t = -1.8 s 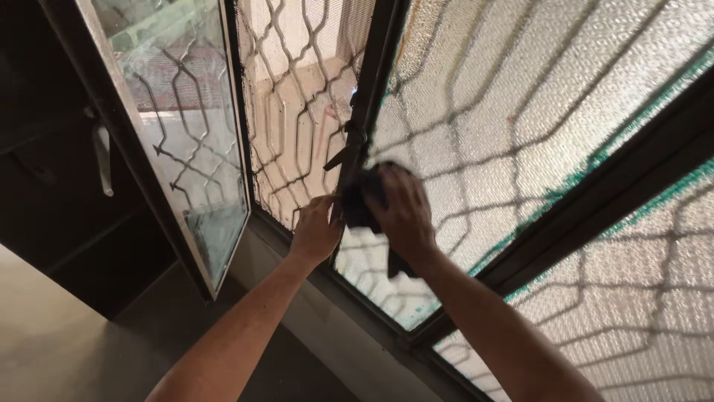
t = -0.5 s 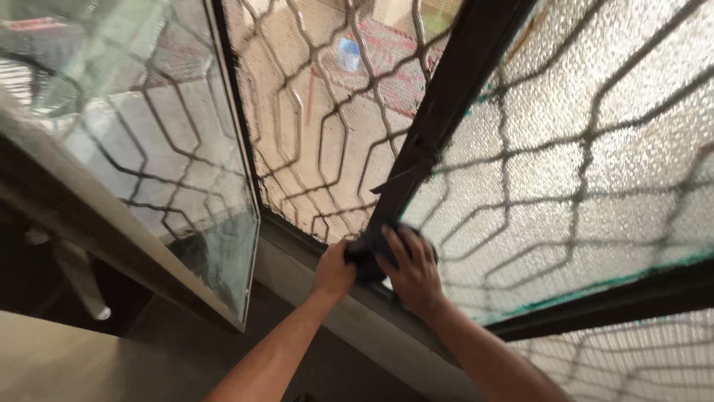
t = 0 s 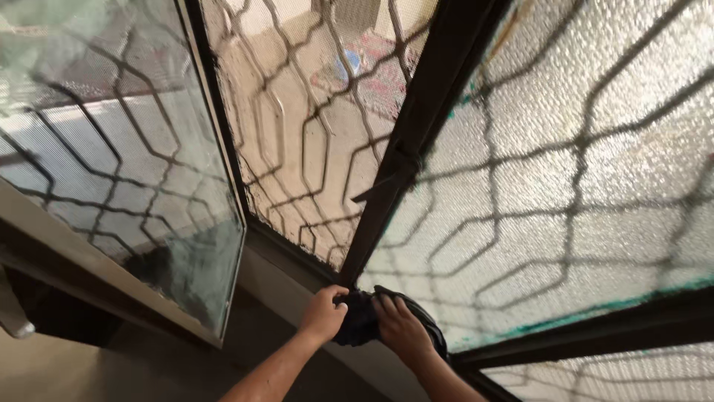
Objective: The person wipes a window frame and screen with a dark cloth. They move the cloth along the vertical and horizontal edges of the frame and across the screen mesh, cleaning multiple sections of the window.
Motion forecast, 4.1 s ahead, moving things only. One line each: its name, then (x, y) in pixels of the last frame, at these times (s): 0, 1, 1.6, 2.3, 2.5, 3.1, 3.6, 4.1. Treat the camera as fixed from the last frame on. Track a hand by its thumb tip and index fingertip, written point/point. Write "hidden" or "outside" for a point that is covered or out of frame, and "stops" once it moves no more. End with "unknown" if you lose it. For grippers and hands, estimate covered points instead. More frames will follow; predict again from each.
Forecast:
dark cloth: (379, 319) (291, 341) (173, 245) outside outside outside outside hidden
left hand: (343, 304)/(344, 291) (277, 368)/(263, 281) outside unknown
right hand: (385, 327)/(384, 313) (265, 335)/(328, 246) (174, 237)/(250, 198) outside outside unknown

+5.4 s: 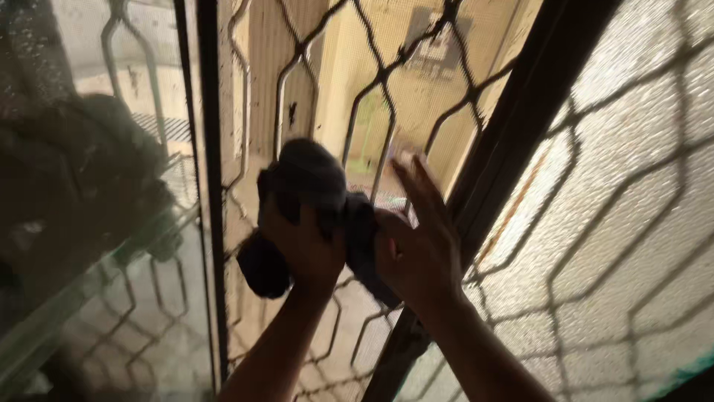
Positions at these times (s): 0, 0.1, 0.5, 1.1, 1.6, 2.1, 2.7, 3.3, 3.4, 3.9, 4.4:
dark cloth: (312, 212) (301, 210) (272, 286) (261, 352) (284, 401) outside outside outside outside outside outside
clear glass window panel: (100, 201) (100, 201) (100, 201) (100, 201) (100, 201) (100, 201) (100, 201) (258, 273) (296, 269) (324, 232) (315, 242)
left hand: (346, 209)/(308, 182) (337, 241)/(305, 220) (314, 291)/(294, 280) (279, 352)/(269, 352) outside outside unknown
right hand: (386, 222)/(376, 213) (366, 239)/(359, 232) (313, 316)/(302, 292) (293, 381)/(288, 353) outside/(309, 400) outside outside outside outside outside outside

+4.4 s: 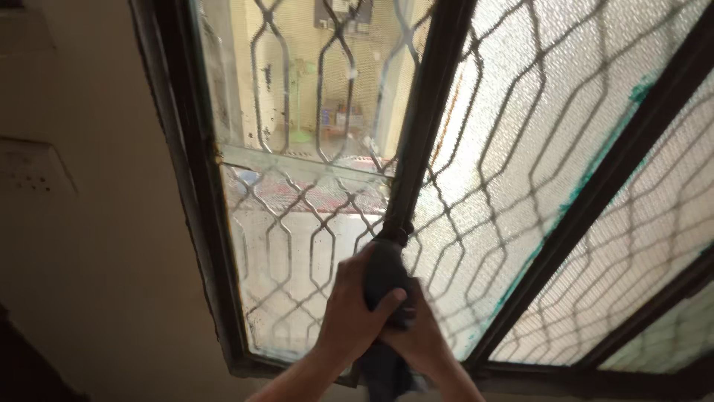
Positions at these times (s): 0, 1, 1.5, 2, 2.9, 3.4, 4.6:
dark cloth: (386, 307) (367, 338) outside (384, 394) (360, 96) outside outside
frosted glass window panel: (519, 173) (515, 174) (584, 261) outside (468, 370) stops
left hand: (389, 288)/(364, 245) (380, 259)/(373, 260) (397, 302)/(378, 269) (414, 307)/(389, 262) (322, 141)/(311, 85) (268, 120)/(291, 88) (211, 48)/outside
right hand: (380, 330)/(404, 287) (418, 243)/(426, 256) (566, 373)/(558, 364) outside (330, 98)/(346, 34) outside outside

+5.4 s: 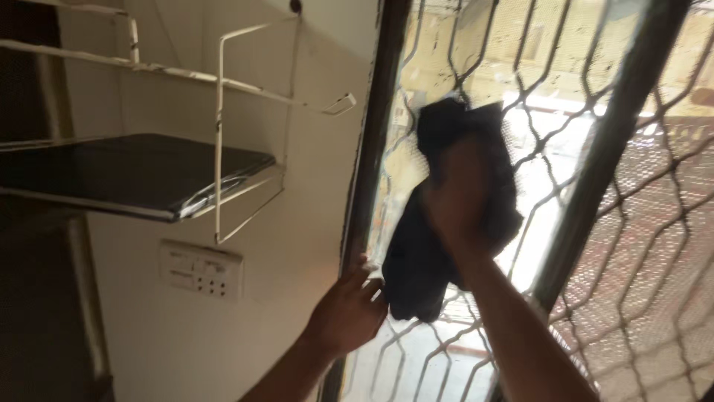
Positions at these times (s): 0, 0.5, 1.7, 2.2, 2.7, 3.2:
dark cloth: (452, 207) (425, 308) outside outside outside outside
left hand: (381, 311)/(381, 295) (362, 367)/(362, 359) outside outside outside outside
right hand: (418, 205)/(426, 183) (402, 302)/(411, 283) outside/(394, 379) outside outside outside

